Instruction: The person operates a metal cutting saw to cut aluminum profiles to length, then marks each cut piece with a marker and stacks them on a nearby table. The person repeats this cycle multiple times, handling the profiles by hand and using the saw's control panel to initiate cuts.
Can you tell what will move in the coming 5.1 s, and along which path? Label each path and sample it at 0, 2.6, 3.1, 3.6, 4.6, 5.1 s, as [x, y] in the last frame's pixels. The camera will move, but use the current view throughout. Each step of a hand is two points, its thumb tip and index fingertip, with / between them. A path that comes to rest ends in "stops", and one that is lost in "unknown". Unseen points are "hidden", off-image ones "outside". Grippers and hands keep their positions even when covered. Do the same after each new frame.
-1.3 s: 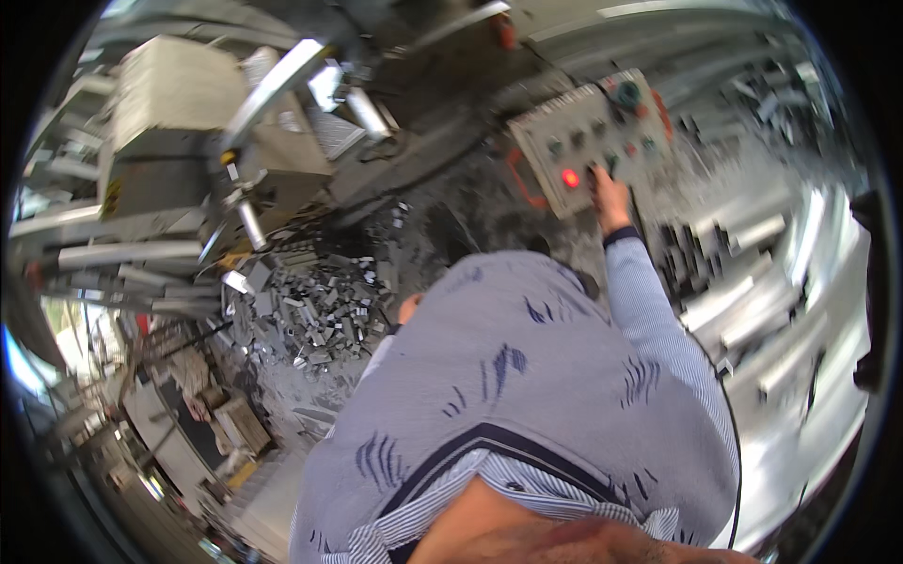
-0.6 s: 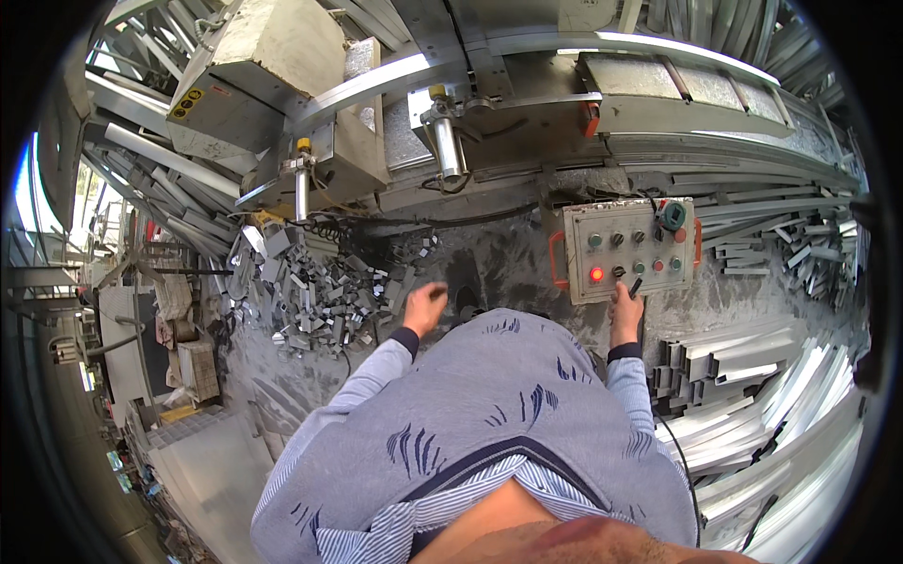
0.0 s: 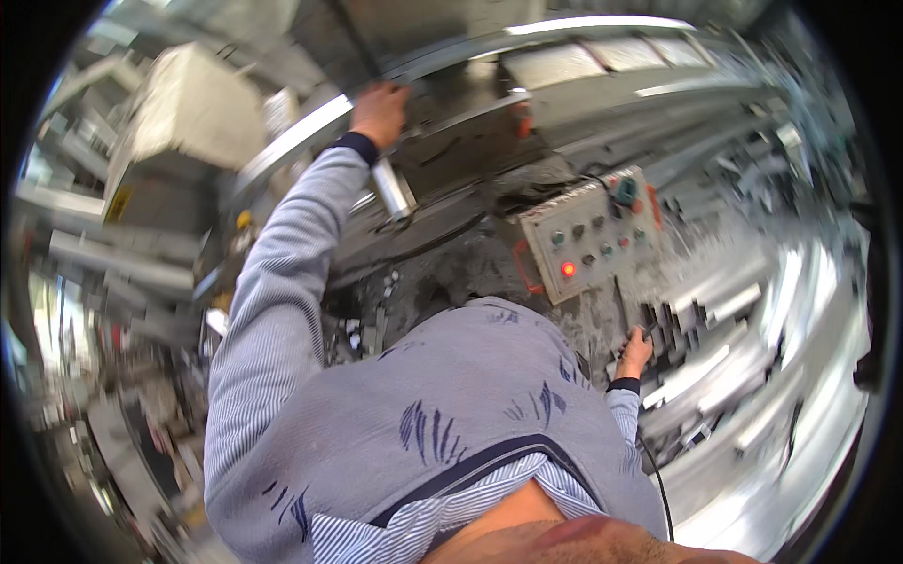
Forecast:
black marker pen: [648, 333] hidden hidden hidden [506, 264] [473, 332]
pair of aluminum tubes marked 54: [310, 128] [310, 128] [310, 128] [310, 128] [310, 128] [334, 117]
left hand: [401, 112]/[408, 92] [139, 300]/[133, 276] [124, 355]/[114, 330] [83, 314]/[66, 284] [327, 262]/[320, 281] [306, 146]/[299, 119]

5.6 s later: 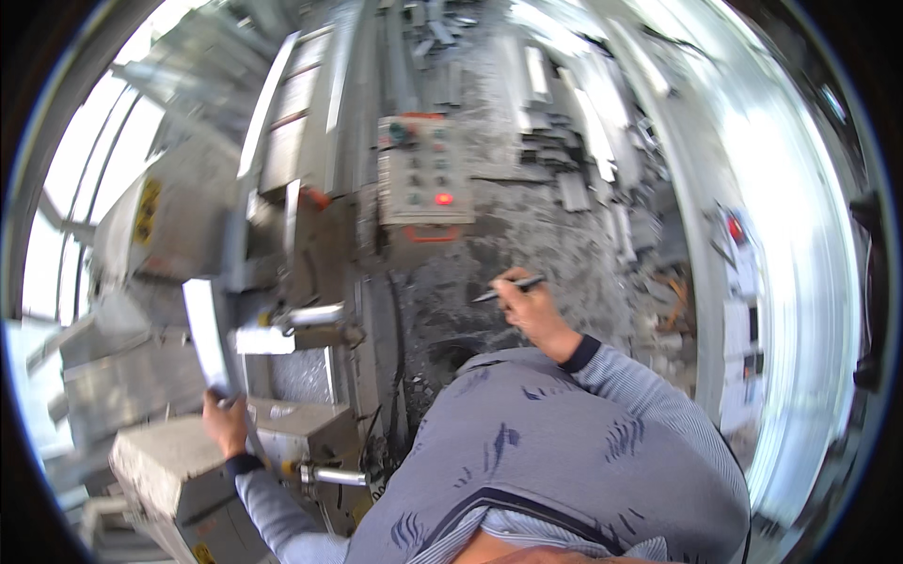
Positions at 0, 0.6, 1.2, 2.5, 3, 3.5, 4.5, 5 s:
black marker pen: [509, 289] [638, 335] [682, 378] [631, 361] [621, 380] [623, 376] [617, 379] [631, 365]
pair of aluminum tubes marked 54: [216, 345] [362, 356] [577, 352] [576, 350] [569, 348] [562, 350] [562, 349] [556, 334]
left hand: [242, 396]/[218, 389] [383, 362]/[357, 336] [607, 373]/[599, 329] [609, 361]/[600, 315] [595, 364]/[591, 328] [586, 363]/[586, 340] [582, 355]/[587, 328] [586, 351]/[586, 336]
right hand: [500, 283]/[499, 292] [630, 332]/[619, 335] [680, 376]/[676, 361] [620, 360]/[624, 351] [611, 379]/[612, 369] [614, 374]/[613, 364] [607, 378]/[605, 367] [625, 361]/[617, 353]

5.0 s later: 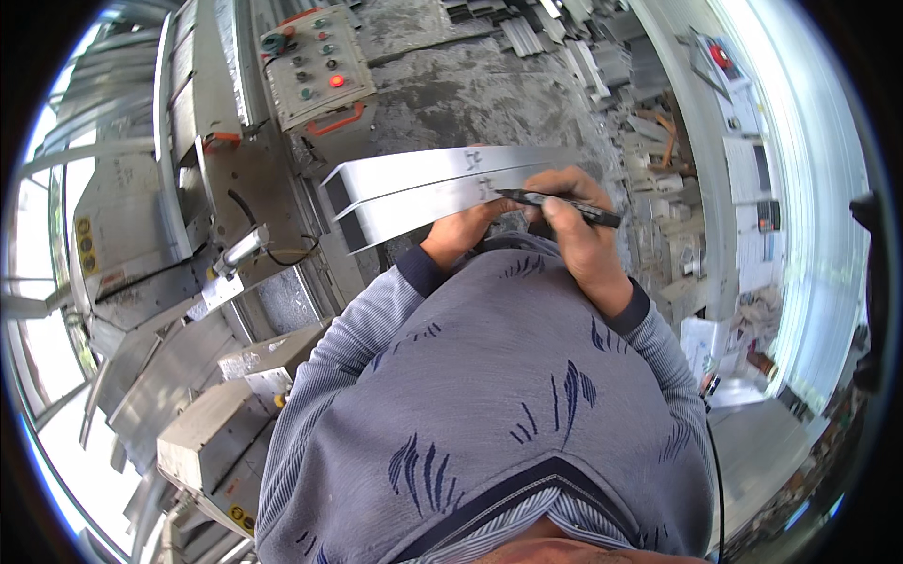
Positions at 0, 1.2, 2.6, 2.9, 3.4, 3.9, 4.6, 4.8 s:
black marker pen: [560, 207] [569, 200] [623, 274] [653, 317] [667, 352] [674, 382] [687, 455] [694, 445]
pair of aluminum tubes marked 54: [459, 183] [467, 158] [505, 177] [577, 180] [682, 232] [734, 302] [721, 449] [724, 436]
left hand: [515, 198]/[512, 178] [492, 197]/[470, 170] [530, 225]/[531, 202] [579, 224]/[582, 200] [676, 230]/[667, 230] [749, 288]/[734, 283] [722, 283]/[715, 275] [719, 298]/[714, 288]
right hand: [547, 202]/[534, 192] [557, 190]/[548, 180] [599, 264]/[619, 247] [626, 318]/[657, 294] [657, 349]/[675, 335] [675, 372]/[682, 362] [696, 449]/[691, 448] [704, 438]/[696, 437]

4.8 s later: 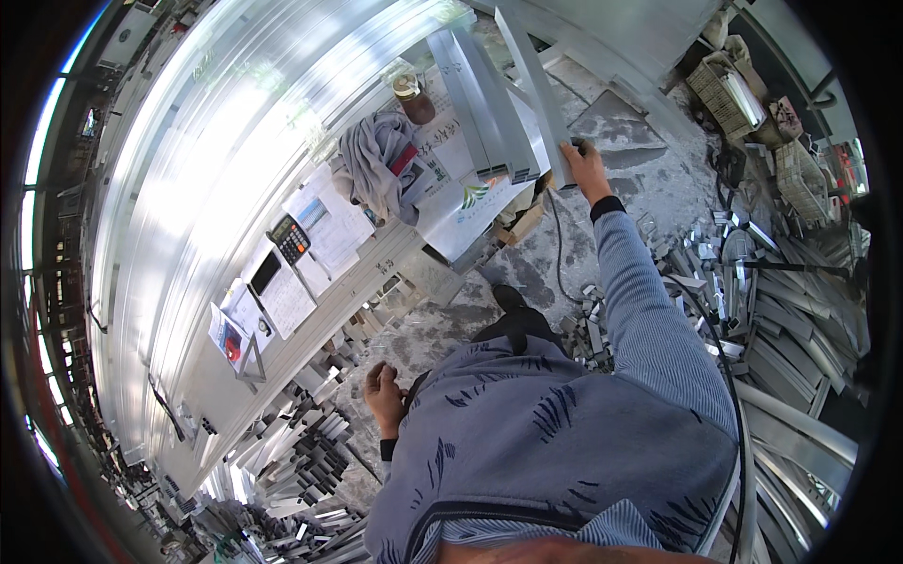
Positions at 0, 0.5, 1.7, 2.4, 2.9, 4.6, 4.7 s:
black marker pen: [580, 145] [544, 132] [550, 130] [551, 125] [550, 125] [684, 291] [682, 298]
pair of aluminum tubes marked 54: [536, 96] [500, 95] [497, 101] [498, 97] [497, 98] stops
left hand: [384, 367]/[383, 362] [408, 366]/[406, 365] [424, 357]/[421, 355] [425, 356]/[425, 356] [431, 357]/[433, 356] [442, 346]/[449, 345] [444, 344]/[451, 343]
right hand: [561, 143]/[568, 143] [531, 130]/[537, 133] [535, 130]/[538, 132] [535, 123]/[537, 127] [534, 122]/[536, 127] [670, 293]/[678, 279] [672, 302]/[679, 288]

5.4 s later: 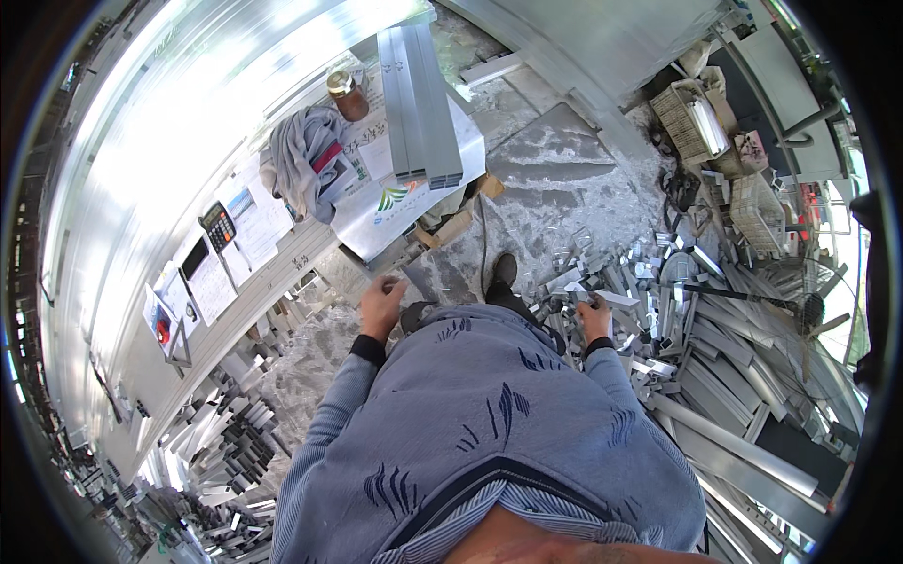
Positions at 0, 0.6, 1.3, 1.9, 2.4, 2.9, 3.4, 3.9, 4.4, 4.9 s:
black marker pen: [591, 300] [670, 298] [683, 253] [651, 109] [578, 33] [538, 7] [527, 12] [581, 51] [612, 72] [634, 91]
left hand: [405, 283]/[394, 280] [471, 164]/[428, 149] [456, 174]/[414, 168] [459, 174]/[417, 167] [463, 175]/[418, 169] [443, 166]/[426, 187] [441, 217]/[440, 222] [429, 237]/[428, 248] [410, 176]/[396, 197] [409, 162]/[388, 181]
right hand: [583, 304]/[589, 294] [658, 294]/[663, 289] [674, 249]/[678, 245] [643, 112]/[641, 107] [573, 36]/[565, 33] [536, 10]/[528, 9] [523, 16]/[516, 15] [574, 55]/[568, 49] [607, 77]/[599, 69] [626, 94]/[621, 88]

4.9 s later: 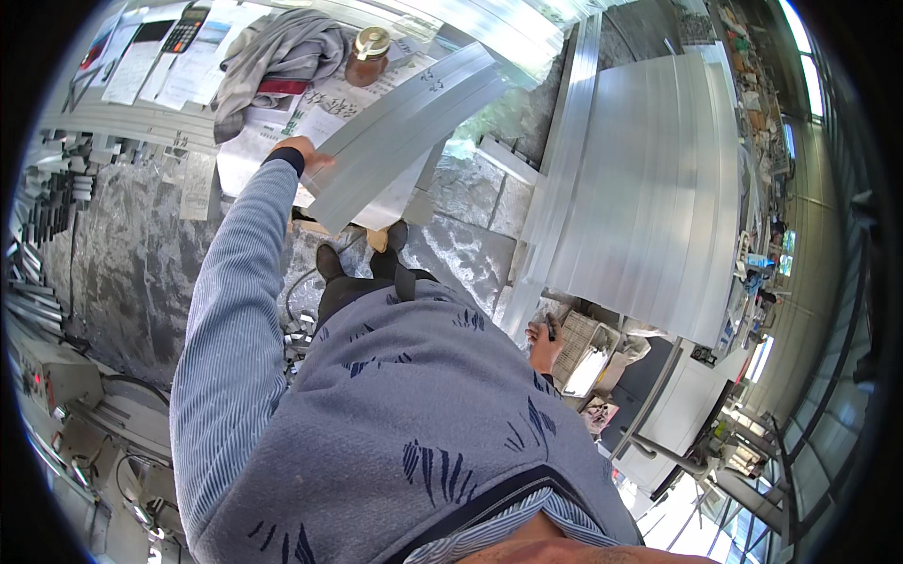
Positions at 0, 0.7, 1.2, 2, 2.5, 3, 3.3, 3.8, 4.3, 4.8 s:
black marker pen: [550, 329] [535, 323] [467, 361] [468, 348] [468, 356] [463, 355] [458, 359] stops
pair of numbered aluminum tubes: [398, 104] [399, 105] [399, 106] [395, 109] [396, 108] [396, 109] [395, 109] [384, 104] [346, 122] [373, 105]
left hand: [330, 165]/[305, 155] [315, 180]/[303, 167] [323, 169]/[310, 159] [323, 173]/[312, 159] [321, 176]/[315, 157] [325, 175]/[314, 168] [327, 175]/[313, 167] [310, 164]/[290, 157] [260, 184]/[243, 175] [320, 163]/[306, 124]
right hand: [542, 324]/[547, 314] [525, 319]/[530, 310] [459, 356]/[468, 344] [460, 343]/[469, 331] [459, 352]/[469, 340] [453, 352]/[464, 339] [450, 354]/[459, 341] stops

